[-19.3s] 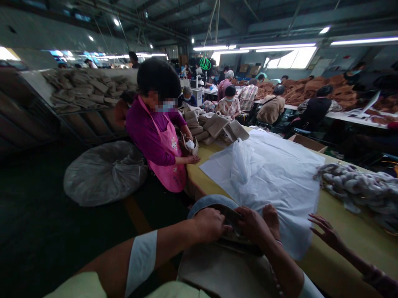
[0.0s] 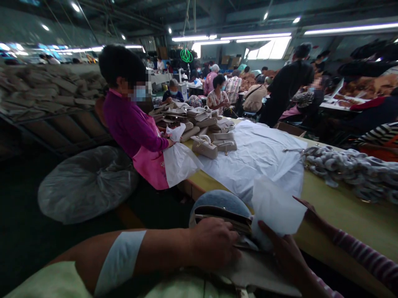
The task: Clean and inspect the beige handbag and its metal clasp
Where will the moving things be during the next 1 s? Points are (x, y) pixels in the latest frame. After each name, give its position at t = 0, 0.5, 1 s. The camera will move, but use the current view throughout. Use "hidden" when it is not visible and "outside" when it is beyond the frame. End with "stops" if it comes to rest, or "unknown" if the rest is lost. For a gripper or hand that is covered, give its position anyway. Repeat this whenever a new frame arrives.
beige handbag: hidden (218, 237) (215, 258)

